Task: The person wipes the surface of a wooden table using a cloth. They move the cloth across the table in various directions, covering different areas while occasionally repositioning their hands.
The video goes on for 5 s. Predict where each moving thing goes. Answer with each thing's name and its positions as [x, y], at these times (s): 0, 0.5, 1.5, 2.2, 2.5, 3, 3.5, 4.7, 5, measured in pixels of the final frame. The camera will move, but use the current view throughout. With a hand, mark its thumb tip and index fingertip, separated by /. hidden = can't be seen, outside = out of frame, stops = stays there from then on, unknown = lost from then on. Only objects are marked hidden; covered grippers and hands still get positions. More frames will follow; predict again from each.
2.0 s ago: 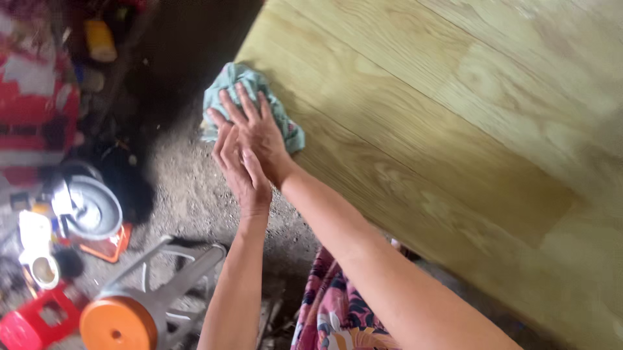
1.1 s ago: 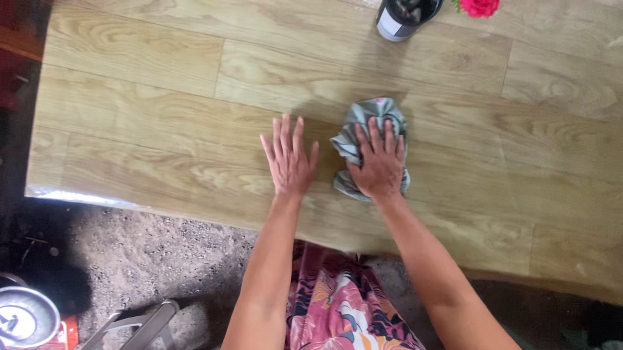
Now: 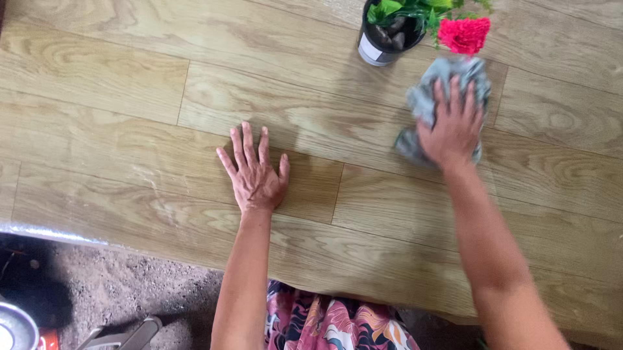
light green cloth: [446, 109] [369, 119] [257, 152] [282, 146] [251, 213] [464, 155] [397, 241] [519, 196] [502, 106]
left hand: [285, 158]/[261, 128] [285, 157]/[262, 127] [198, 215]/[189, 191] [201, 213]/[186, 189] [199, 214]/[187, 190] [277, 230]/[268, 205] [365, 256]/[352, 235] [403, 254]/[386, 239] [393, 246]/[374, 232]
right hand: [417, 118]/[438, 78] [340, 116]/[354, 83] [228, 178]/[222, 144] [247, 167]/[262, 126] [233, 236]/[222, 209] [432, 149]/[455, 122] [390, 286]/[377, 253] [487, 217]/[490, 184] [472, 121]/[483, 87]

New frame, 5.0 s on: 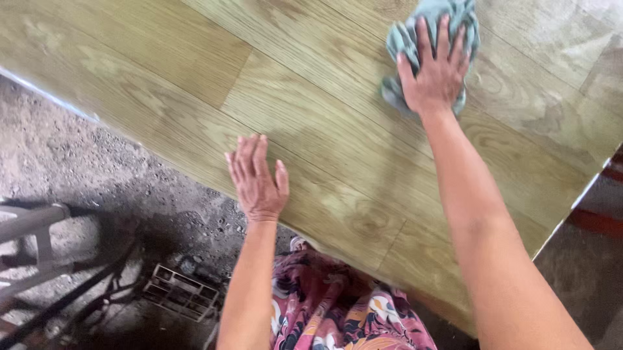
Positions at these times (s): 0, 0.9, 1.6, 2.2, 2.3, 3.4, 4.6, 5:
light green cloth: [433, 51] [487, 34] [352, 203] [233, 164] [257, 174] [493, 59] [380, 210] [535, 227]
left hand: [278, 160]/[261, 136] [347, 208]/[321, 200] [350, 224]/[321, 223] [343, 218]/[313, 219] [343, 218]/[313, 217] [344, 210]/[317, 206] [334, 215]/[314, 204] [466, 258]/[462, 236]
right hand: [401, 60]/[422, 24] [451, 57]/[467, 15] [357, 236]/[330, 225] [237, 201]/[210, 189] [266, 206]/[237, 195] [456, 72]/[478, 30] [362, 250]/[352, 221] [492, 241]/[508, 212]

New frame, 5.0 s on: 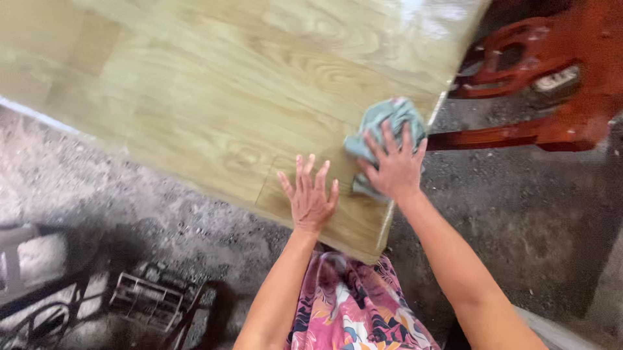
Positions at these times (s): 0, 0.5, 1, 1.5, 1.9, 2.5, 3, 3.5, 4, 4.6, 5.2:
light green cloth: [387, 144] [402, 66] outside [328, 62] [316, 68] outside outside outside outside outside outside
left hand: [335, 183]/[325, 162] [370, 111]/[362, 88] [370, 101]/[359, 73] [369, 106]/[348, 72] [369, 102]/[349, 73] outside outside outside outside outside outside
right hand: [358, 165]/[363, 135] [369, 80]/[390, 42] outside [336, 99]/[309, 80] [326, 102]/[297, 86] outside outside outside outside outside outside

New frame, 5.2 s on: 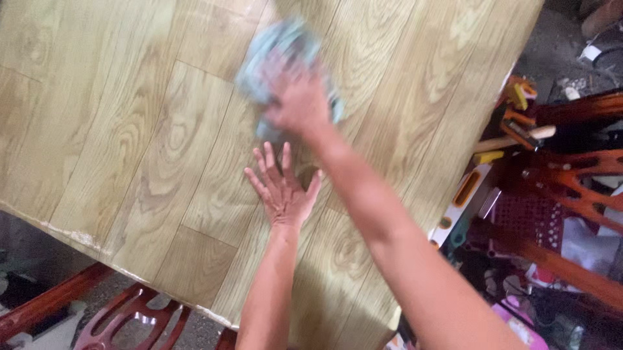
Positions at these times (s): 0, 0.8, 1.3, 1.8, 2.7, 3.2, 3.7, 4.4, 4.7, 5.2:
light green cloth: [288, 78] [306, 48] outside outside [283, 43] [242, 11] outside [289, 74] [350, 224] [224, 159]
left hand: [319, 175]/[285, 146] [317, 170]/[286, 142] [315, 171]/[284, 143] [318, 171]/[286, 144] [320, 169]/[287, 141] [321, 169]/[286, 141] [319, 169]/[287, 143] [306, 165]/[271, 145] [246, 185]/[214, 172] [130, 218]/[113, 196]
right hand: [265, 108]/[261, 68] [286, 79]/[279, 31] outside outside [269, 71]/[259, 32] [223, 22]/outside outside [282, 113]/[263, 73] [351, 259]/[322, 221] [200, 192]/[197, 144]

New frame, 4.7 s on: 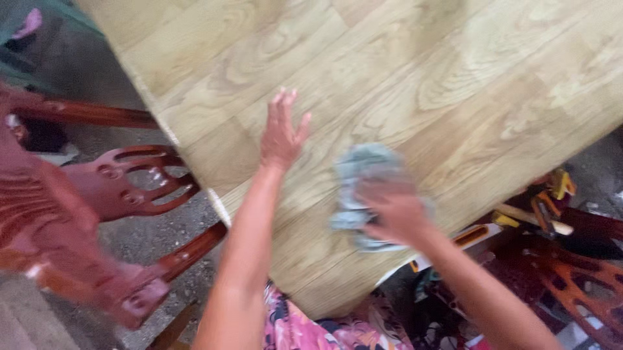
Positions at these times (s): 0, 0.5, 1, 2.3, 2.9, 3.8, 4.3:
light green cloth: [376, 196] [302, 85] [332, 159] [294, 137] [207, 92] [205, 10] outside
left hand: [310, 116]/[293, 88] [204, 84]/[200, 58] [210, 128]/[238, 74] [212, 67]/[241, 57] [189, 34]/outside outside outside
right hand: [358, 226]/[354, 181] [265, 101]/[287, 60] [303, 171]/[331, 139] [243, 156]/[299, 113] [165, 115]/[205, 72] outside outside

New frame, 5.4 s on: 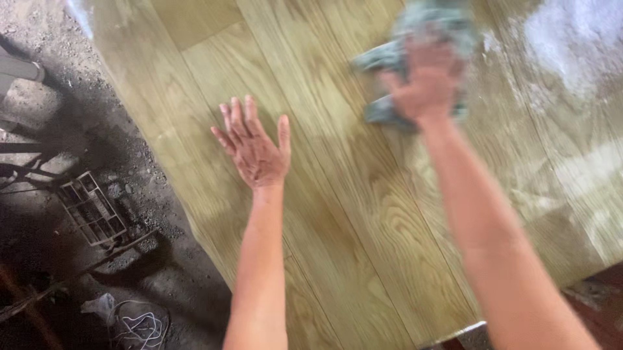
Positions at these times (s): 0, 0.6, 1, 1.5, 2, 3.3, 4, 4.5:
light green cloth: [423, 63] [249, 77] [460, 55] [324, 74] [470, 110] [434, 69] [378, 205] [426, 112]
left hand: [285, 115]/[244, 95] [274, 123]/[247, 99] [282, 118]/[250, 95] [280, 118]/[249, 96] [279, 116]/[251, 93] [286, 117]/[259, 94] [336, 166]/[343, 132] [334, 165]/[342, 128]
right hand: [380, 73]/[405, 24] [236, 96]/[216, 77] [439, 52]/[460, 26] [301, 80]/[305, 37] [451, 107]/[472, 67] [413, 58]/[442, 24] [354, 185]/[395, 170] [419, 87]/[461, 76]

